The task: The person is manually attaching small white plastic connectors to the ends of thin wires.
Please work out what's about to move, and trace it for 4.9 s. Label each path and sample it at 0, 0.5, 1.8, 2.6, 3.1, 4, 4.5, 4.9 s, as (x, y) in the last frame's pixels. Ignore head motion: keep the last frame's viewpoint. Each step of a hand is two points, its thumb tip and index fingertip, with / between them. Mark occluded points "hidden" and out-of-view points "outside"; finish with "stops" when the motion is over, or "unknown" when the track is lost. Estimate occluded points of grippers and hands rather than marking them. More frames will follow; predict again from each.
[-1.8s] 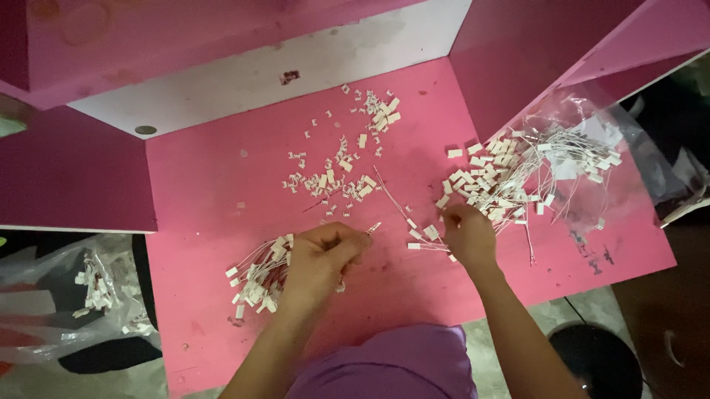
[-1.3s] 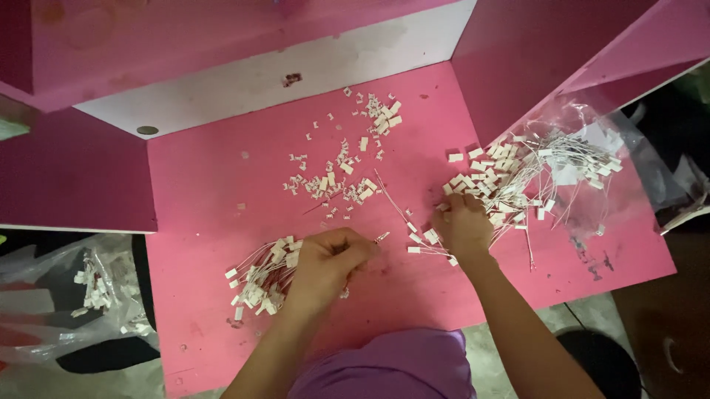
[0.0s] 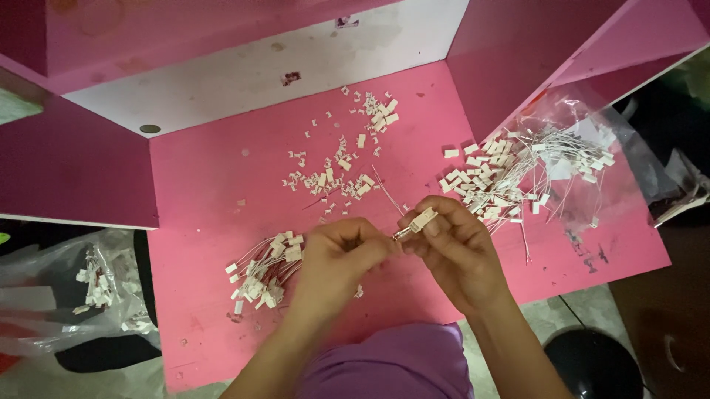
red wire pair with white plug: (374, 255) (373, 256) (378, 251) (378, 248) (391, 249) (361, 253) (364, 248) (367, 250)
white connector housing: (423, 219) (417, 223) (402, 237) (401, 238) (413, 245) (378, 252) (385, 244) (388, 246)
left hand: (383, 249)/(387, 256) (386, 246)/(383, 257) (391, 250)/(388, 258) (384, 244)/(384, 245) (326, 215)/(325, 210) (365, 251)/(374, 238) (378, 253)/(380, 234) (383, 256)/(381, 236)
right hand: (434, 225)/(420, 209) (426, 228)/(412, 215) (408, 229)/(396, 232) (411, 233)/(398, 232) (418, 237)/(414, 246) (384, 243)/(378, 248) (399, 237)/(400, 240) (402, 236)/(405, 243)

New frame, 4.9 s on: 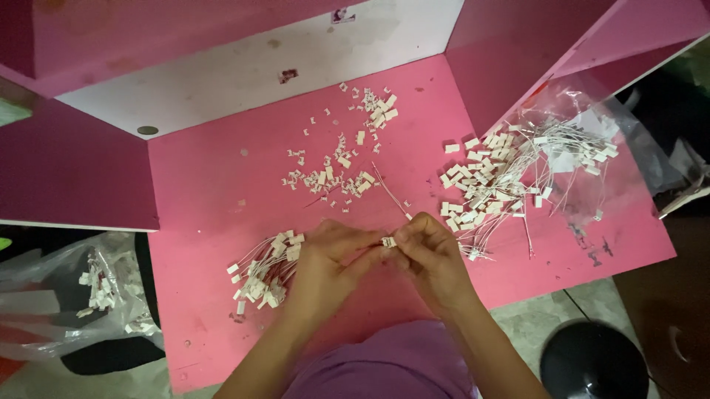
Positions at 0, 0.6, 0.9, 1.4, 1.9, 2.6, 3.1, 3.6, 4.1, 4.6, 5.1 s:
red wire pair with white plug: (368, 246) (368, 251) (375, 266) (401, 263) (378, 282) (396, 246) (394, 256) (396, 259) (396, 263) (401, 234) (400, 238)
white connector housing: (389, 242) (389, 244) (394, 264) (392, 269) (391, 273) (415, 240) (430, 244) (432, 249) (429, 252) (426, 230) (425, 234)
white wire pair with small plug: (392, 196) (392, 196) (392, 196) (392, 196) (377, 216) (392, 208) (404, 215) (404, 220) (404, 221) (396, 241) (398, 245)
left hand: (384, 252)/(382, 232) (383, 254)/(384, 234) (392, 268)/(391, 254) (381, 243)/(380, 243) (369, 182)/(380, 183) (395, 216)/(402, 200) (395, 218)/(408, 207) (395, 224)/(401, 227) (397, 228)/(398, 234) (390, 242)/(388, 247) (395, 254)/(388, 257)
right hand: (403, 232)/(407, 238) (401, 234)/(407, 242) (400, 254)/(403, 260) (401, 216)/(411, 215) (388, 253)/(395, 250) (415, 208)/(411, 204) (429, 212)/(423, 209) (430, 213)/(422, 213) (428, 217)/(419, 215) (443, 209)/(430, 222) (437, 211)/(423, 226)

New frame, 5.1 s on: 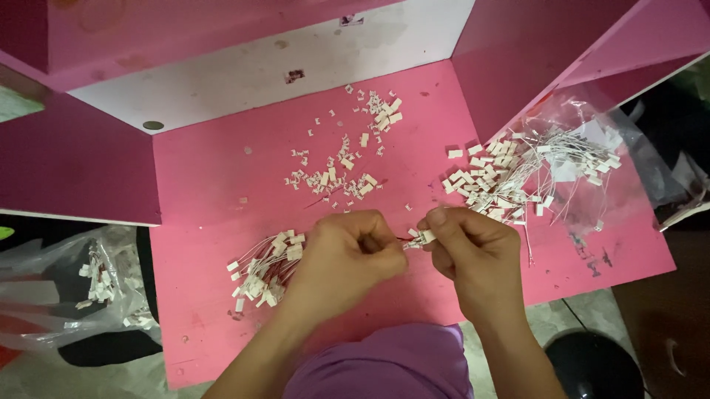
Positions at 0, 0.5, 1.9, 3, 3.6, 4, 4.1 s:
red wire pair with white plug: (401, 239) hidden (372, 248) (374, 267) (375, 261) (373, 259) (370, 253)
white connector housing: (426, 236) (416, 237) (400, 240) (395, 259) (399, 250) (396, 252) (402, 244)
white wire pair with small plug: (402, 246) (405, 243) (371, 251) (360, 273) (359, 285) (358, 286) (368, 256)
left hand: (396, 255)/(389, 258) (398, 247)/(393, 253) (394, 254)/(392, 232) (349, 209)/(346, 215) (388, 242)/(389, 228) (386, 252)/(389, 231) (387, 255)/(388, 235)
right hand: (439, 213)/(424, 228) (424, 219)/(416, 225) (418, 222)/(409, 230) (401, 248)/(394, 256) (413, 234)/(400, 241) (410, 236)/(399, 239) (415, 232)/(404, 232)

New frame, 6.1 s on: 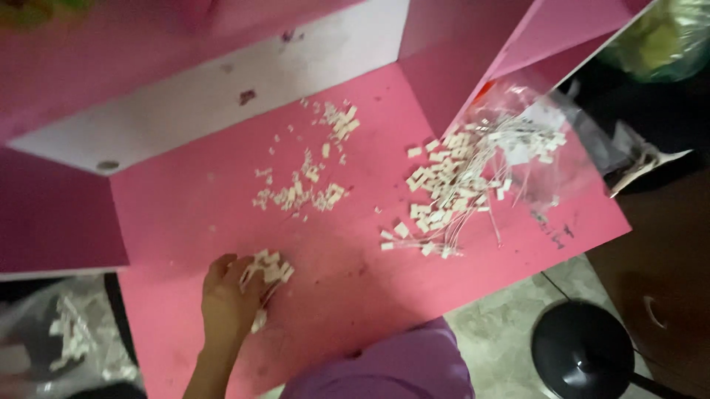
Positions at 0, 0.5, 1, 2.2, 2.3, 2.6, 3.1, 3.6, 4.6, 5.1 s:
red wire pair with white plug: hidden hidden (410, 247) (353, 268) (356, 271) (371, 254) (367, 260) (362, 275) (335, 277) (343, 282)
left hand: (257, 272)/(249, 261) (330, 265)/(329, 246) (389, 250)/(388, 250) (347, 247)/(354, 245) (348, 240)/(357, 238) (373, 258)/(378, 251) (377, 263)/(380, 260) (372, 265)/(379, 272) (346, 267)/(348, 273) (354, 270)/(354, 277)
right hand: (599, 181)/(589, 174) (445, 210)/(450, 216) (425, 235)/(418, 239) (363, 285)/(358, 280) (365, 289)/(360, 282) (399, 245)/(390, 241) (392, 244)/(382, 244) (390, 242)/(376, 244) (424, 226)/(423, 224) (421, 217)/(420, 201)

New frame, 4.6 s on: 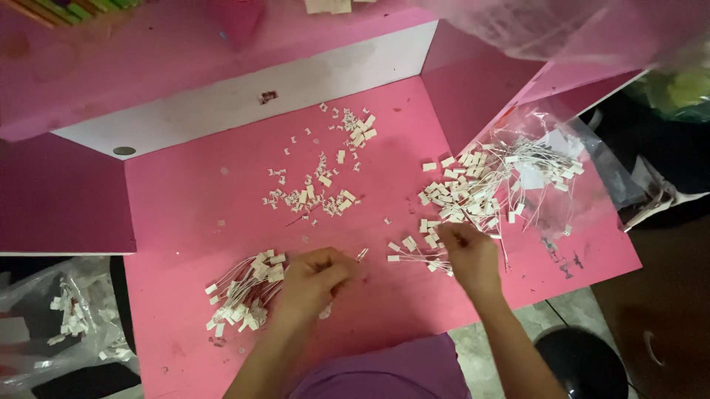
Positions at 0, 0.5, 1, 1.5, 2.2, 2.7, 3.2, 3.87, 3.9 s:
red wire pair with white plug: (344, 277) (352, 283) (365, 274) (369, 271) (366, 269) (364, 263) (370, 276) stops
white connector housing: hidden hidden (418, 221) (402, 249) (392, 250) (385, 253) (395, 267) (389, 266) (388, 265)
white connector housing: hidden hidden (367, 234) hidden hidden hidden (349, 235) stops
left hand: (356, 268)/(357, 274) (364, 272)/(364, 278) (376, 264)/(376, 270) (377, 267)/(372, 276) (375, 262)/(378, 268) (365, 263)/(368, 269) (312, 243)/(313, 236) (345, 208)/(340, 211) (346, 210)/(341, 213)
right hand: (437, 233)/(436, 231) (433, 224)/(434, 208) (428, 216)/(417, 217) (417, 238)/(396, 244) (402, 245)/(385, 245) (392, 249)/(377, 247) (396, 258)/(388, 265) (391, 257)/(389, 265) (390, 255)/(389, 265)

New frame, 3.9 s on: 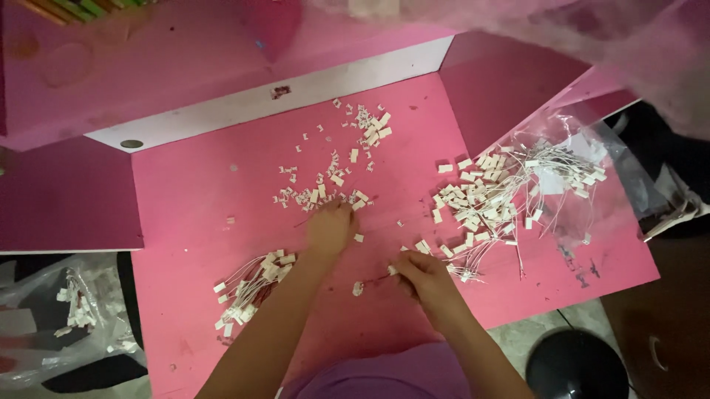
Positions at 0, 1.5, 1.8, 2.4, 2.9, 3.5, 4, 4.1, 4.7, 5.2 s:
red wire pair with white plug: (373, 282) hidden hidden (397, 298) (388, 312) (392, 354) (389, 332) (380, 339) (408, 293) (405, 309)
white connector housing: (393, 270) (393, 274) (405, 280) (426, 290) (409, 301) (414, 320) (400, 317) (403, 312) (433, 280) (431, 285)
white wire pair with small plug: (419, 266) (419, 266) (419, 266) (422, 265) (406, 247) (409, 251) (403, 252) (400, 250) (403, 277) (409, 277)
left hand: (350, 212)/(345, 214) (386, 288)/(390, 271) (394, 296)/(391, 290) (401, 268)/(400, 266) (392, 269)/(402, 264) (399, 268)/(407, 275) (400, 275)/(403, 274) (399, 273)/(402, 269) (406, 277)/(409, 280) (407, 287)/(404, 297)
right hand: (395, 261)/(393, 270) (405, 266)/(402, 267) (409, 291)/(405, 294) (428, 283)/(421, 267) (411, 286)/(398, 288) (412, 297)/(394, 304) (400, 298)/(391, 304) (402, 294)/(388, 299) (438, 261)/(422, 251) (431, 266)/(421, 259)

